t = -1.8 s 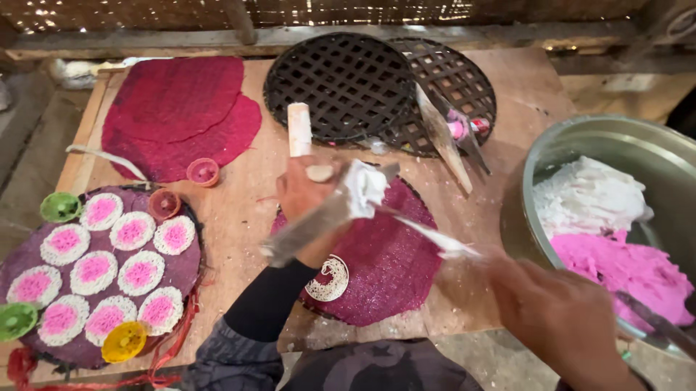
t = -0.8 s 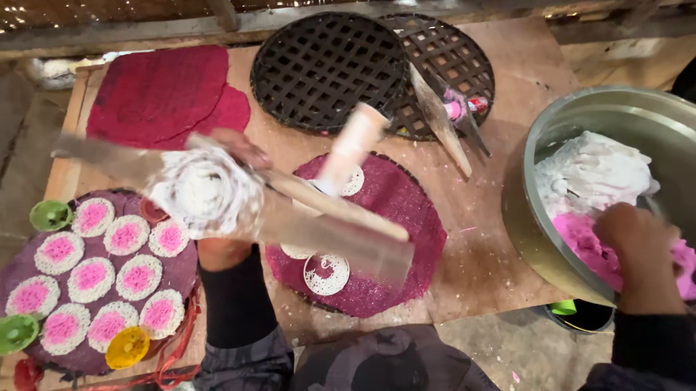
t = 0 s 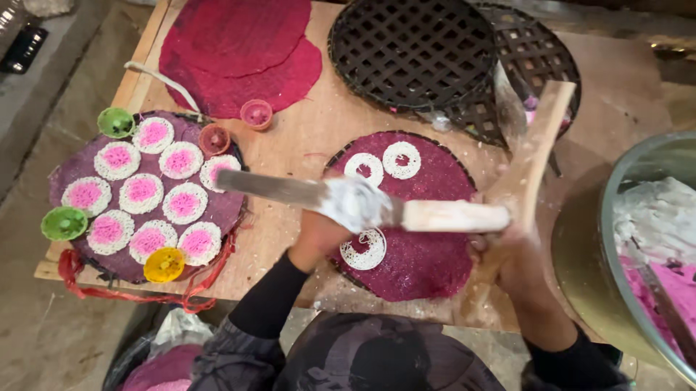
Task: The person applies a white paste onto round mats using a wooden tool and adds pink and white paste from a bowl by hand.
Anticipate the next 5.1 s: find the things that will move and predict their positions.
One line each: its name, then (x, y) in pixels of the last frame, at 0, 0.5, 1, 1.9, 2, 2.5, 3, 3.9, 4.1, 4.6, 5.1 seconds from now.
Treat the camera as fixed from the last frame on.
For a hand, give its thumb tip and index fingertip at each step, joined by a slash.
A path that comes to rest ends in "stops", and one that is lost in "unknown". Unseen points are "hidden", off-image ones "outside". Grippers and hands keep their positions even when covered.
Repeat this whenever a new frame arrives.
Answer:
dark-handled wooden press barrel: (350, 204) (380, 271) (403, 233) (361, 235) (355, 237) (366, 253) (357, 226) (330, 207) (369, 195) (395, 199) (383, 206)
pale wooden T-shaped plunger: (511, 215) (423, 253) (456, 211) (390, 226) (382, 227) (391, 236) (405, 221) (361, 182) (417, 179) (429, 183) (412, 197)
left hand: (375, 207)/(365, 186) (395, 290)/(387, 260) (286, 201)/(313, 123) (274, 172)/(294, 169) (265, 173)/(286, 168) (263, 183)/(299, 165) (383, 245)/(376, 205) (364, 217)/(350, 186) (391, 216)/(379, 174) (296, 120)/(350, 107) (304, 129)/(325, 141)
right hand: (505, 214)/(475, 197) (414, 296)/(439, 216) (501, 255)/(479, 252) (433, 241)/(438, 266) (427, 242)/(431, 265) (433, 249)/(441, 277) (422, 239)/(409, 236) (416, 191)/(414, 176) (459, 210)/(439, 198) (474, 201)/(458, 235) (445, 213)/(455, 241)

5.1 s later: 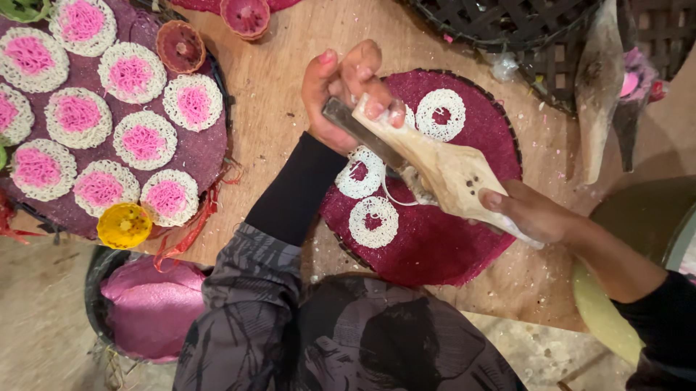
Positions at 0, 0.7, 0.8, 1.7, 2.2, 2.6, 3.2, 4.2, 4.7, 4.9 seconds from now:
dark-handled wooden press barrel: (415, 179) (411, 169) (399, 167) (380, 128) (338, 181) (357, 186) (515, 206) (410, 212) (367, 215) (364, 218)
pale wooden T-shaped plunger: (457, 176) (458, 176) (446, 174) (432, 136) (361, 143) (395, 161) (591, 216) (456, 215) (406, 208) (398, 207)
thin white ring mould: (405, 181) (405, 181) (405, 181) (405, 181) (411, 216) (416, 243) (368, 207) stops
left hand: (326, 54)/(356, 78) (336, 66)/(357, 78) (319, 63)/(344, 75) (444, 175)/(441, 131) (388, 179)/(373, 143) (409, 200)/(401, 159) (320, 218)/(298, 207) (269, 77)/(382, 65) (256, 123)/(285, 162) (251, 130)/(276, 165)
right hand: (487, 193)/(481, 217) (486, 195)/(501, 208) (471, 193)/(488, 207) (489, 187)/(455, 179) (412, 215)/(424, 167) (420, 261)/(439, 206) (486, 288)/(477, 241) (467, 254)/(459, 245) (436, 215)/(438, 230) (429, 216)/(439, 234)

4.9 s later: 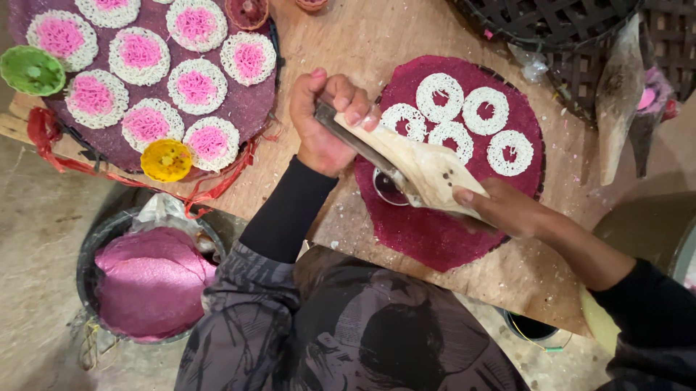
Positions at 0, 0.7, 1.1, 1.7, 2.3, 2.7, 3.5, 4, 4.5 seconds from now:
dark-handled wooden press barrel: (400, 179) (388, 163) (405, 182) (352, 154) (339, 157) (388, 155) (473, 217) (461, 203) (519, 263)
pale wooden T-shaped plunger: (435, 172) (431, 168) (441, 177) (370, 127) (347, 127) (439, 190) (657, 282) (669, 328) (652, 210)
thin white ring mould: (396, 182) (396, 182) (396, 182) (401, 179) (451, 199) (455, 194) (462, 184) stops
left hand: (317, 72)/(334, 108) (318, 74)/(327, 109) (316, 81)/(347, 99) (401, 150)/(389, 114) (386, 147)/(369, 113) (448, 199)/(457, 181) (446, 226)/(454, 208) (448, 217)/(454, 196) (568, 266)/(598, 242)
right hand: (459, 190)/(463, 216) (448, 189)/(471, 211) (467, 197)/(487, 232) (407, 203)/(429, 165) (433, 216)/(497, 175) (593, 219)/(577, 195) (607, 262)/(658, 253) (639, 301)/(693, 323) outside

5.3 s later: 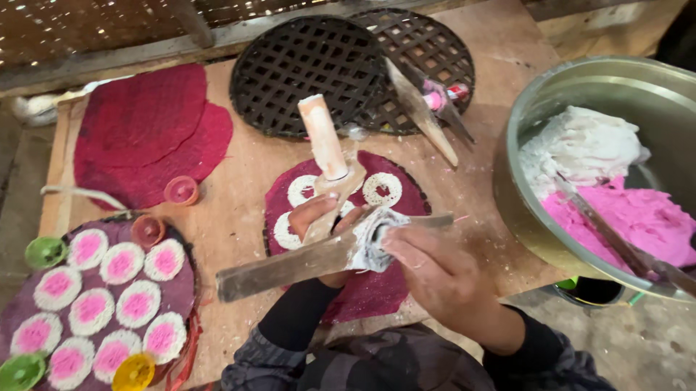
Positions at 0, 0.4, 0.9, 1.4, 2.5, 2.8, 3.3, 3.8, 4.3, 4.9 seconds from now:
dark-handled wooden press barrel: (375, 241) (358, 263) (366, 259) (359, 262) (417, 176) (413, 178) (399, 185) (389, 176) (377, 187) (363, 176)
pale wooden T-shaped plunger: (337, 185) (329, 185) (343, 175) (334, 178) (372, 128) (364, 134) (337, 138) (329, 138) (314, 146) (320, 143)
long wooden-handled spatula knife: (600, 225) (600, 225) (693, 184) (603, 123) (590, 197) (524, 203) (453, 228) (500, 218) (433, 219) (421, 231)
left hand: (360, 213)/(330, 202) (332, 224)/(314, 212) (327, 211)/(341, 222) (317, 228)/(314, 216) (409, 161)/(393, 148) (412, 169)/(401, 150) (376, 177)/(366, 164) (371, 161)/(352, 154) (364, 172)/(337, 160) (379, 179)/(350, 167)
right hand: (402, 258)/(387, 240) (565, 189)/(579, 177) (631, 160)/(629, 165) (571, 129)/(573, 131) (604, 214)/(591, 200) (521, 212)/(514, 218) (457, 243)/(449, 215) (505, 232)/(517, 223) (450, 237)/(443, 215) (421, 241)/(426, 232)

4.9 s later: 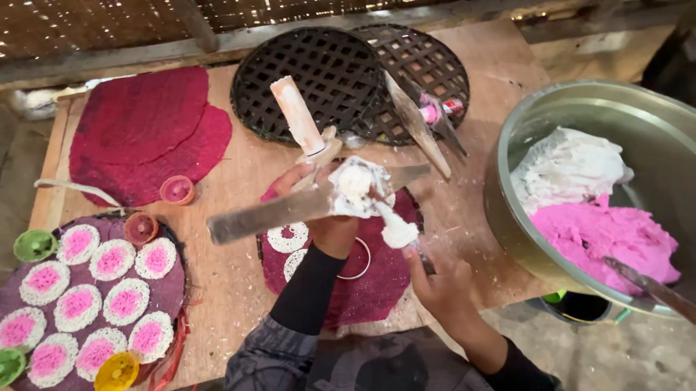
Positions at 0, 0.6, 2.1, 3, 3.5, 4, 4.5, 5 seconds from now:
dark-handled wooden press barrel: (357, 187) (232, 209) (294, 242) (296, 284) (312, 284) (307, 285) (353, 304) (350, 252)
pale wooden T-shaped plunger: (316, 152) (354, 231) (320, 285) (244, 292) (268, 288) (271, 317) (321, 290) (393, 246)
long wooden-handled spatula knife: (411, 244) (573, 247) stops
left hand: (372, 191)/(344, 177) (305, 225)/(283, 209) (352, 260)/(337, 239) (331, 306)/(340, 254) (344, 308)/(351, 264) (352, 287)/(345, 259) (350, 280)/(344, 252) (346, 251)/(318, 233)
right hand: (411, 255)/(416, 246) (515, 203)/(505, 192) (377, 275)/(371, 212) (337, 290)/(327, 262) (344, 259)/(334, 248) (611, 161)/(585, 180) (606, 146)/(614, 135) (426, 298)/(389, 277)

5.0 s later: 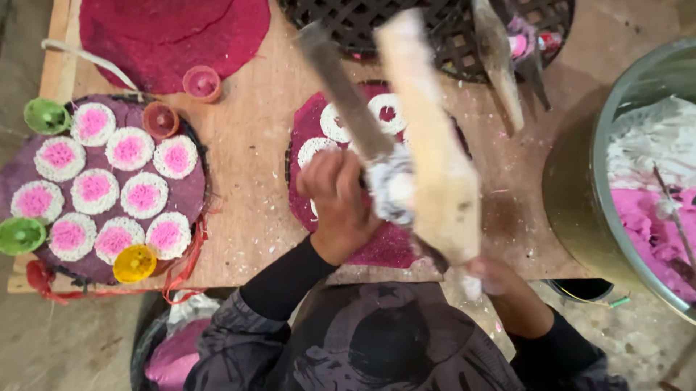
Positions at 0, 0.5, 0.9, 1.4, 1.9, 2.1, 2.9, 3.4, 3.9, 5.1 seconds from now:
dark-handled wooden press barrel: (391, 187) (533, 129) (479, 149) (376, 176) (344, 176) (344, 175) (355, 185) (324, 183) (372, 161) (284, 203)
pale wooden T-shaped plunger: (444, 190) (604, 156) (530, 160) (425, 169) (376, 151) (376, 155) (379, 168) (347, 167) (406, 144) (294, 169)
thin white ring mould: (367, 191) (367, 191) (367, 191) (367, 191) (367, 191) (367, 191) (367, 191) (367, 191) (367, 191) (393, 224)
left hand: (388, 185)/(361, 158) (446, 237)/(453, 221) (389, 263)/(396, 252) (280, 165)/(267, 123) (188, 117)/(256, 80) (221, 112)/(260, 108) (248, 130)/(269, 138) (214, 127)/(235, 134) (253, 149)/(301, 95) (325, 195)/(299, 167)
right hand: (470, 256)/(424, 221) (566, 241)/(534, 207) (542, 236)/(510, 190) (470, 222)/(434, 205) (435, 154)/(423, 194) (426, 154)/(420, 186) (422, 166)/(448, 202) (385, 167)/(416, 191) (435, 154)/(454, 168) (393, 247)/(387, 195)

